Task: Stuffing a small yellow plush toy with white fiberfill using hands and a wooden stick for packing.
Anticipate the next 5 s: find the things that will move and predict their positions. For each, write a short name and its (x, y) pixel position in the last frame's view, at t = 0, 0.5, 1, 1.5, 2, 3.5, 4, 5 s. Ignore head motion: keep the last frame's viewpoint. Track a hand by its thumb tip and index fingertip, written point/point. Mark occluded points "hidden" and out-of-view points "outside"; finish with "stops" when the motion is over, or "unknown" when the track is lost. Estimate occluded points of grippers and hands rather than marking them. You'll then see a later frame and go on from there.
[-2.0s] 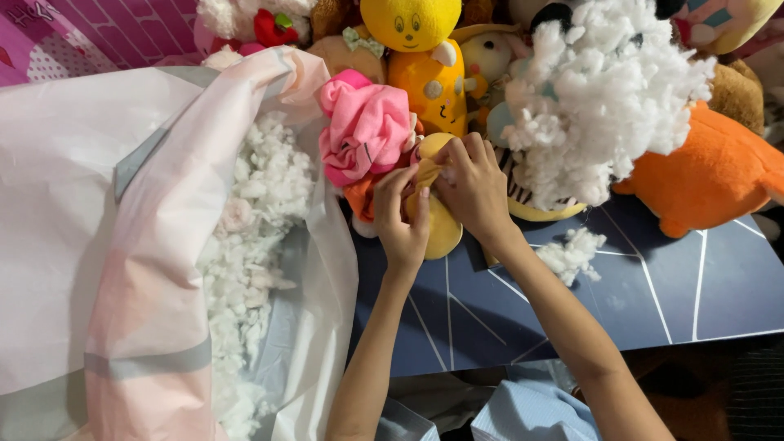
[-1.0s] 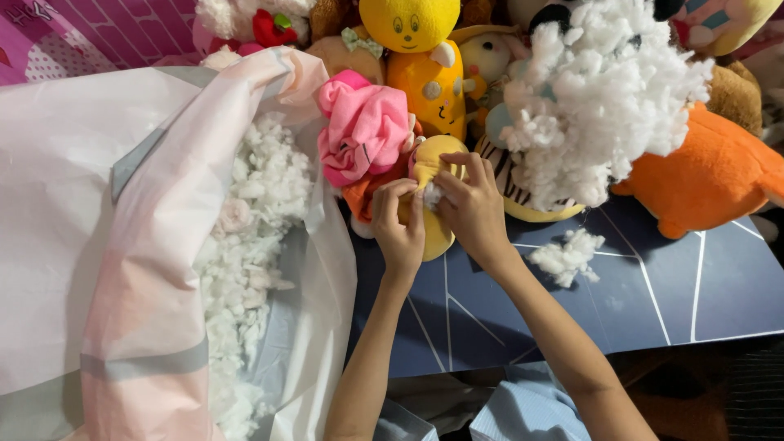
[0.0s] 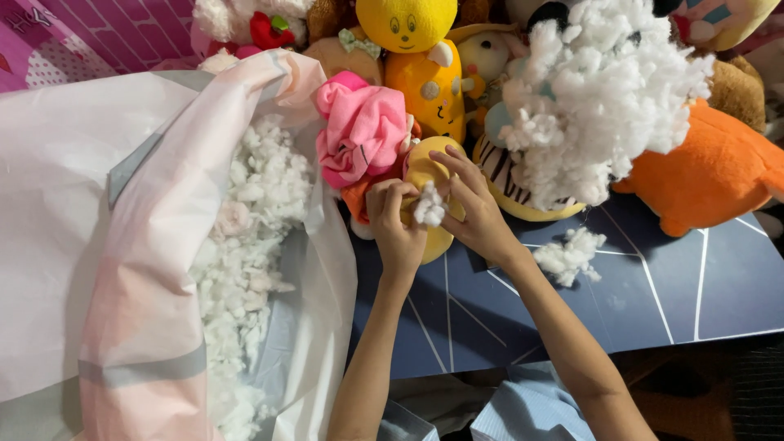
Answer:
wooden stick: (494, 256) (494, 256) (494, 256) (494, 256) (494, 256) (534, 225) (530, 243) (501, 196)
small white fiberfill tuft: (429, 206) (429, 198) (433, 204) (444, 190) (446, 187) (438, 194) (429, 187) (423, 185)
left hand: (417, 197)/(417, 197) (422, 208)/(405, 163) (411, 203)/(414, 161) (461, 220)/(423, 177) (438, 213)/(408, 179) (419, 212)/(419, 200) (419, 210)/(418, 210) (417, 216)/(406, 201)
right hand: (421, 207)/(436, 197) (435, 190)/(435, 187) (432, 197)/(440, 189) (459, 181)/(463, 176) (475, 198)/(467, 160) (544, 212)/(546, 197) (626, 241)/(602, 258) (568, 206)/(558, 225)

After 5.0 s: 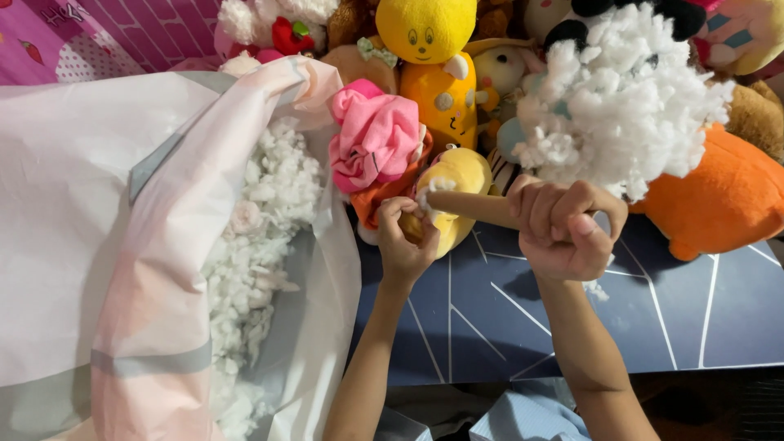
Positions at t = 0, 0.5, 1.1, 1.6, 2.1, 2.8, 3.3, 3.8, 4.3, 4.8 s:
wooden stick: (508, 209) (483, 208) (522, 208) (550, 204) (517, 209) (487, 200) (506, 201) (505, 196) (510, 209) (485, 202)
small white fiberfill tuft: (432, 192) (439, 191) (447, 185) (456, 191) hidden hidden hidden hidden hidden hidden
left hand: (425, 222)/(415, 206) (425, 221)/(415, 206) (450, 221)/(415, 179) (452, 221)/(433, 183) (438, 217)/(438, 187) (443, 217)/(438, 183) (457, 218)/(431, 180) (460, 212)/(447, 188) (466, 217)/(442, 182) (460, 216)/(447, 197)
right hand: (575, 221)/(564, 239) (507, 219)/(500, 242) (595, 203)/(574, 225) (650, 185)/(626, 213) (578, 229)/(568, 244) (528, 202)/(519, 224) (563, 202)/(551, 224) (561, 184)/(549, 209) (569, 239)/(556, 252) (506, 204)/(494, 226)

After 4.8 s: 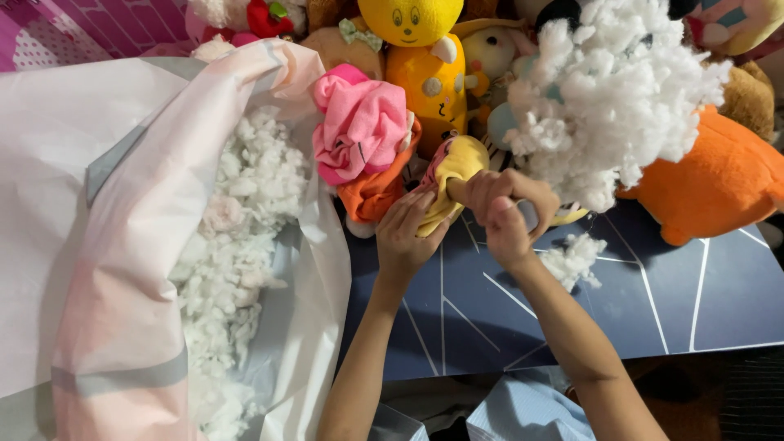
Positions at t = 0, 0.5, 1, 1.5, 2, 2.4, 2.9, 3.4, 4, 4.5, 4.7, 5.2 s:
wooden stick: (478, 198) (550, 209) (481, 177) (502, 213) (471, 188) (463, 182) (506, 213) (549, 249) (488, 260) (487, 231) (491, 231) (499, 239)
left hand: (452, 209)/(437, 191) (467, 220)/(438, 186) (461, 211)/(440, 196) (465, 214)/(432, 183) (455, 208)/(439, 199) (453, 203)/(434, 186) (453, 207)/(428, 181) (443, 201)/(414, 178) (444, 214)/(416, 160) (454, 212)/(421, 168) (444, 208)/(419, 166) (451, 215)/(437, 176)
right hand: (500, 199)/(487, 222) (585, 192)/(569, 216) (481, 170)/(484, 204) (553, 278)/(532, 284) (483, 217)/(477, 237) (491, 199)/(483, 221) (547, 211)/(532, 231) (556, 239)/(537, 253) (462, 320)/(473, 315) (475, 276)/(469, 273) (486, 266)/(478, 267) (505, 272)/(489, 269)

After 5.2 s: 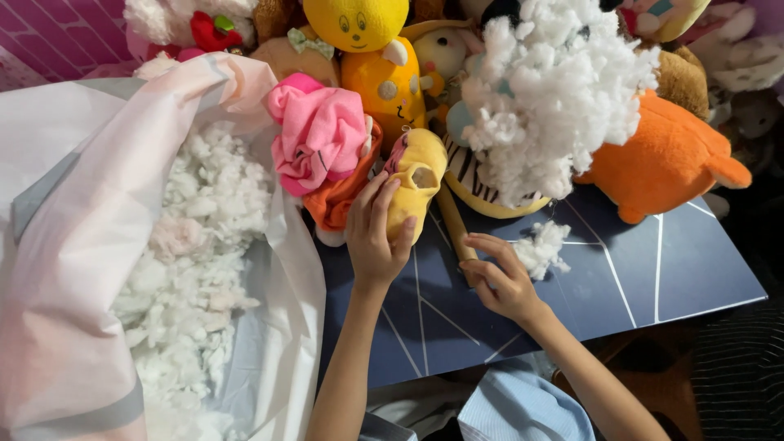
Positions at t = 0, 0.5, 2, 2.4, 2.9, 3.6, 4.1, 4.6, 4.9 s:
wooden stick: (458, 235) (463, 266) stops
white fiberfill clump: (541, 250) (524, 252) (439, 200) (434, 191) (426, 197) (451, 196) (432, 193) stops
left hand: (414, 216)/(397, 178) (417, 216)/(392, 180) (416, 217)/(394, 182) (417, 217)/(394, 180) (417, 217)/(396, 181) (426, 227)/(409, 188) (419, 221)/(400, 184) (406, 213)/(383, 177) (407, 213)/(385, 176)
right hand: (475, 266)/(459, 265) (533, 247)/(539, 234) (433, 217)/(435, 183) (432, 184)/(427, 171) (422, 196)/(412, 188) (439, 180)/(452, 181) (442, 196)/(423, 185) (428, 193)/(422, 184) (448, 189)/(422, 181)

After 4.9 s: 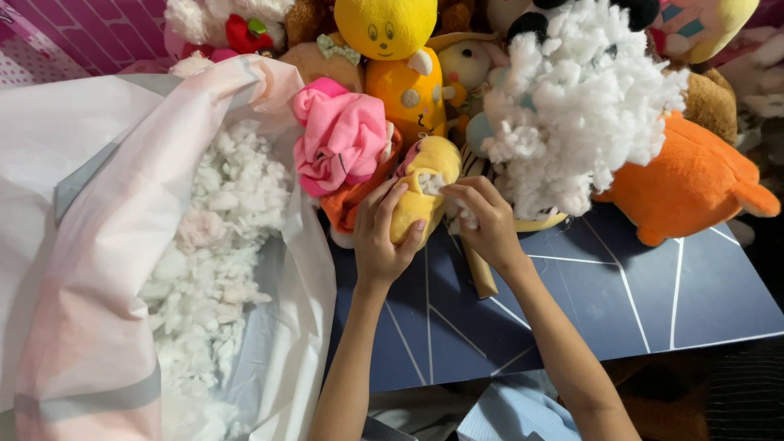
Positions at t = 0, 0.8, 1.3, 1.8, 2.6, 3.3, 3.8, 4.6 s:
left hand: (425, 218)/(405, 181) (436, 226)/(417, 189) (435, 225)/(416, 188) (438, 226)/(421, 188) (436, 224)/(418, 187) (435, 223)/(416, 185) (441, 227)/(424, 191) (438, 229)/(424, 193)
right hand: (466, 198)/(441, 188) (459, 201)/(473, 195) (453, 203)/(444, 189) (453, 207)/(455, 189) (478, 184)/(471, 183) (441, 221)/(457, 180) (438, 231)/(448, 168) (443, 201)/(445, 184)

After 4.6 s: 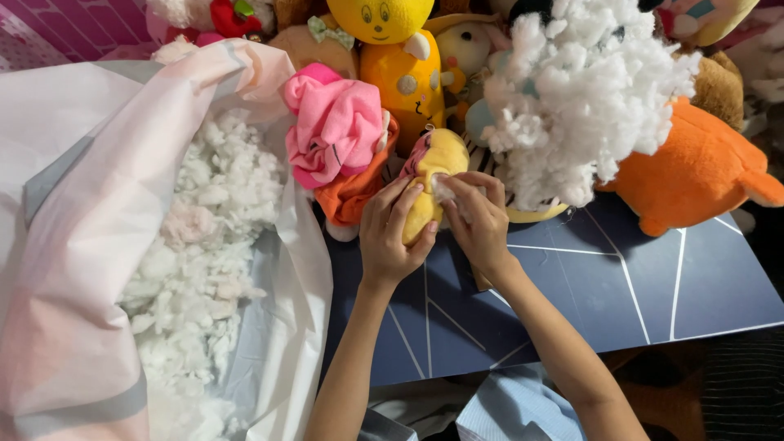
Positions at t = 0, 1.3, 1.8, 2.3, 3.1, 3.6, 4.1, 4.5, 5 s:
white fiberfill clump: (443, 191) (453, 200) (454, 196) (446, 189) (432, 179) (431, 174) (445, 186) (434, 177) (431, 174)
left hand: (437, 222)/(422, 184) (424, 217)/(413, 181) (427, 217)/(414, 182) (428, 218)/(414, 183) (417, 217)/(409, 183) (418, 214)/(408, 180) (430, 222)/(423, 187) (419, 218)/(436, 195) (412, 213)/(423, 189)
right hand: (443, 193)/(444, 175) (484, 219)/(494, 182) (458, 225)/(475, 184) (461, 199)/(458, 191) (443, 179)/(422, 140) (455, 188)/(441, 160) (466, 186)/(438, 156) (449, 180)/(432, 152) (420, 193)/(423, 151)

